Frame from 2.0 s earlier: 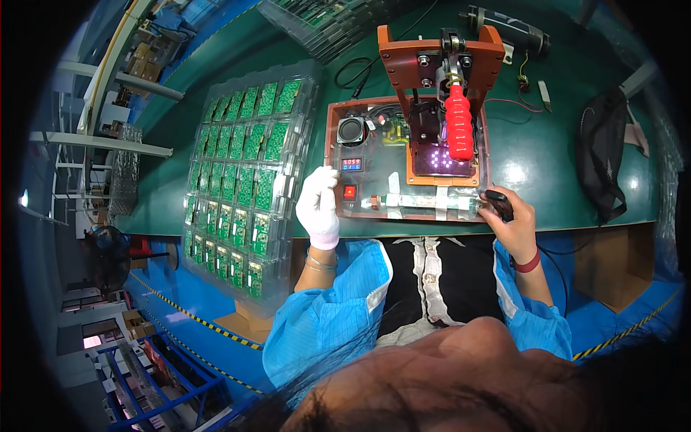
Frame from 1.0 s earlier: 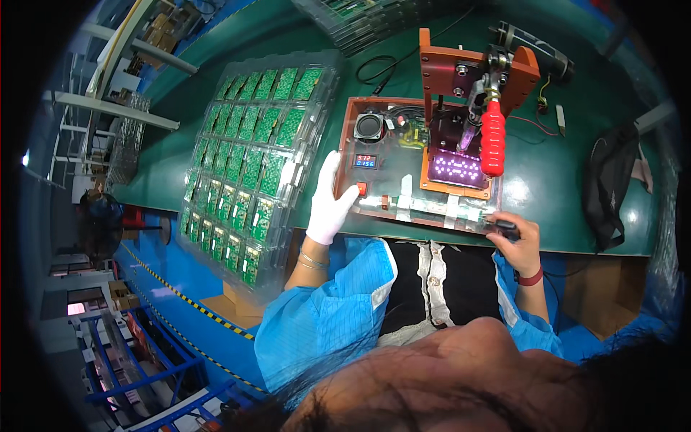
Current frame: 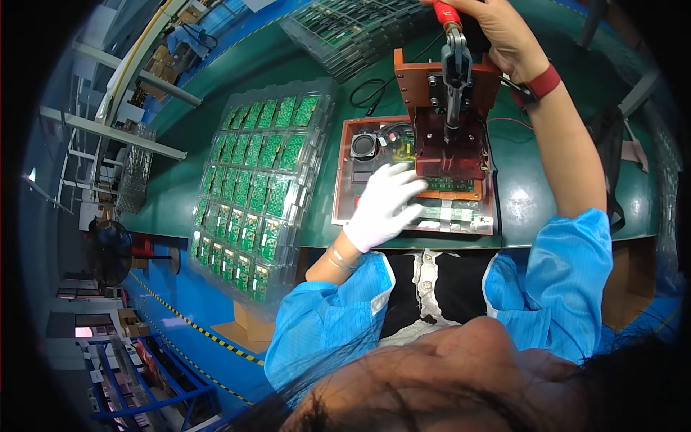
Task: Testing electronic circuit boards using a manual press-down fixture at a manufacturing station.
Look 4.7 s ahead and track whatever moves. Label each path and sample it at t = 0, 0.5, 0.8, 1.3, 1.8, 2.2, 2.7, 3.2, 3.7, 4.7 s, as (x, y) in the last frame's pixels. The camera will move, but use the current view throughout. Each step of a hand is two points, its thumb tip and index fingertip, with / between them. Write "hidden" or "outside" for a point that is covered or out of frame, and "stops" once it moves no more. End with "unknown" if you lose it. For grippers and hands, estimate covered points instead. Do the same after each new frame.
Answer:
black handheld remote: (498, 77) outside outside outside outside outside outside outside outside outside
red-handled press lever: (446, 13) (448, 15) (460, 8) (468, 1) (474, 6) (477, 9) (468, 4) (454, 3) stops
green circuit board: (448, 185) (453, 183) (424, 199) (285, 202) (210, 219) (208, 209) hidden hidden hidden hidden
left hand: (417, 202)/(423, 180) (438, 203)/(441, 186) (397, 216)/(407, 206) (270, 223)/(270, 212) (205, 224)/(205, 219) (205, 214)/(206, 206) (150, 140)/(146, 138) (155, 102)/(153, 112) (247, 98)/(251, 76) (168, 117)/(156, 118)

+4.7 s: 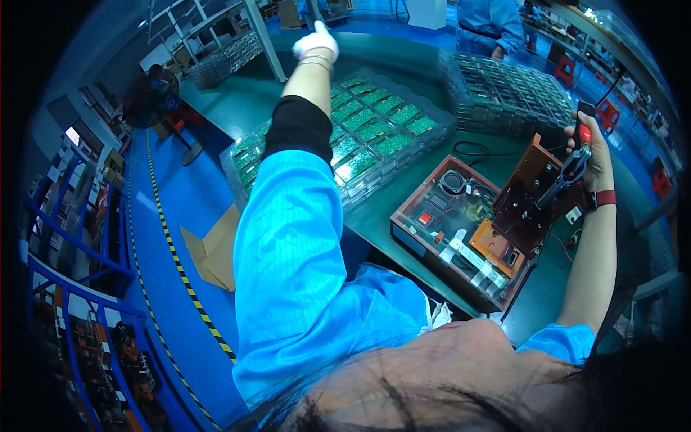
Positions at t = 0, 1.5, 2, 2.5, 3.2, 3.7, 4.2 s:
left hand: (325, 36)/(314, 28) (470, 166)/(467, 157) (471, 169)/(469, 160) (440, 122)/(435, 102) (344, 82)/(338, 56) (309, 48)/(303, 33) (307, 37)/(301, 26)

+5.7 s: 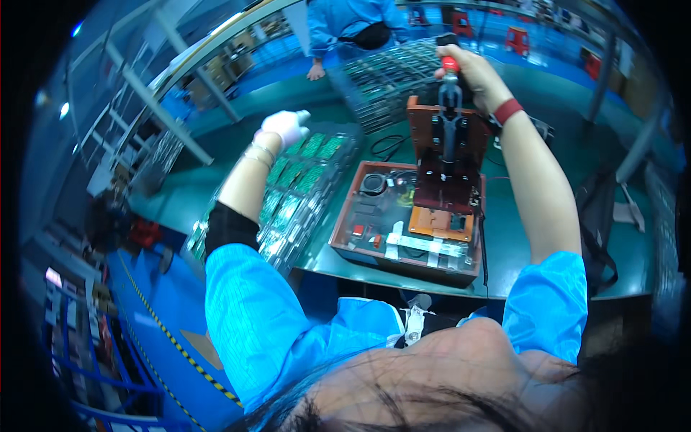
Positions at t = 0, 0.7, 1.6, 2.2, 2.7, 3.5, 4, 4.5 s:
black handheld remote: (447, 44) (443, 43) (445, 45) (447, 47) (445, 46) (463, 42) (473, 40) (470, 43)
red-handled press lever: (449, 66) (434, 62) (442, 61) (455, 60) (453, 60) (470, 60) (479, 61) (481, 62)
left hand: (302, 131)/(304, 116) (378, 159)/(376, 152) (378, 158)/(371, 149) (251, 99)/(239, 88) (314, 127)/(303, 108) (381, 166)/(382, 158) (342, 240)/(346, 221) (298, 249)/(300, 231)
right hand: (441, 48)/(435, 60) (431, 50)/(428, 66) (427, 43)/(422, 62) (442, 40)/(435, 54) (444, 41)/(437, 55) (449, 46)/(443, 57) (467, 52)/(455, 52) (469, 51)/(458, 52)

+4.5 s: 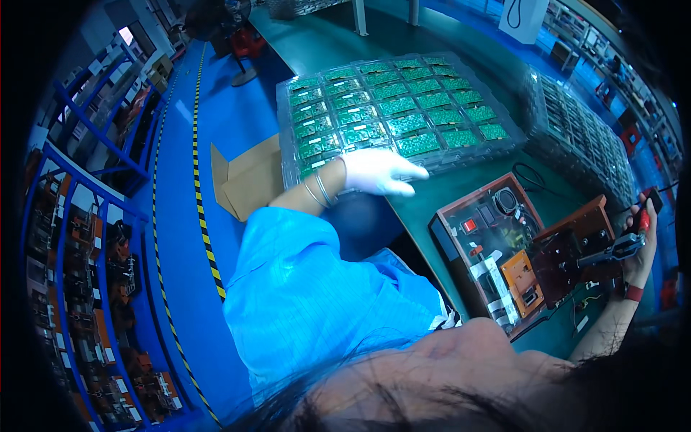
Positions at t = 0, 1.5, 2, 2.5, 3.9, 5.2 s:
green circuit board: hidden (377, 48) (459, 111) (485, 167) (475, 158) (506, 159)
left hand: (409, 186)/(419, 171) (367, 46)/(373, 47) (438, 107)/(455, 104) (473, 156)/(484, 159) (466, 179)/(473, 154) (491, 170)/(504, 154)

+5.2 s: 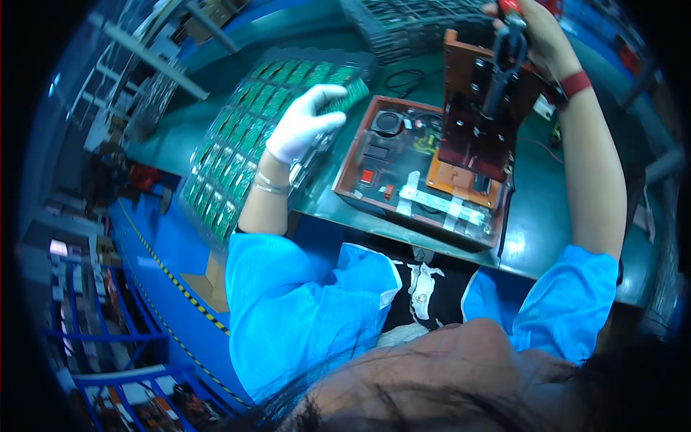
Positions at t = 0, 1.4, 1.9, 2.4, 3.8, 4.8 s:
black handheld remote: hidden outside outside outside (553, 122) (514, 232)
red-handled press lever: (509, 6) (496, 6) (513, 6) (520, 11) (518, 92) (502, 123)
green circuit board: (345, 96) (467, 181) (476, 179) (472, 181) hidden (466, 173)
left hand: (339, 118)/(341, 93) (454, 194)/(466, 171) (461, 187)/(469, 172) (448, 196)/(451, 185) (363, 168)/(366, 149) (358, 162)/(366, 142)
right hand: outside outside outside outside (509, 97)/(511, 63) (493, 241)/(502, 216)

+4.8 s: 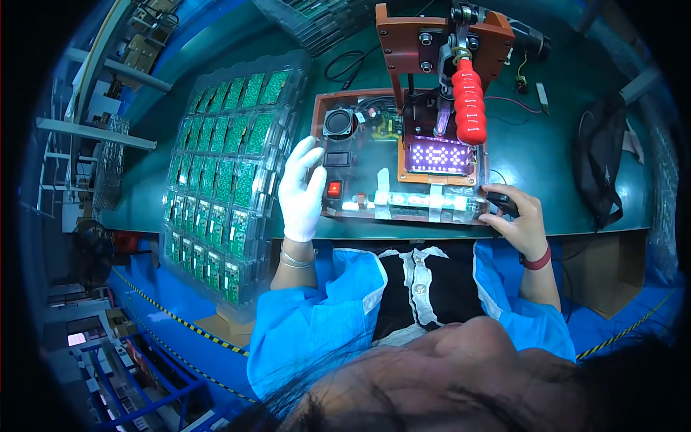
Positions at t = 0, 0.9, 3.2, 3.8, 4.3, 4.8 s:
black handheld remote: (502, 203) (507, 192) (506, 189) (504, 191) (514, 204) (531, 175)
right hand: (483, 217)/(486, 190) (504, 190)/(492, 178) (502, 187)/(492, 178) (497, 195)/(490, 181) (495, 212)/(491, 194) (529, 177)/(531, 147)

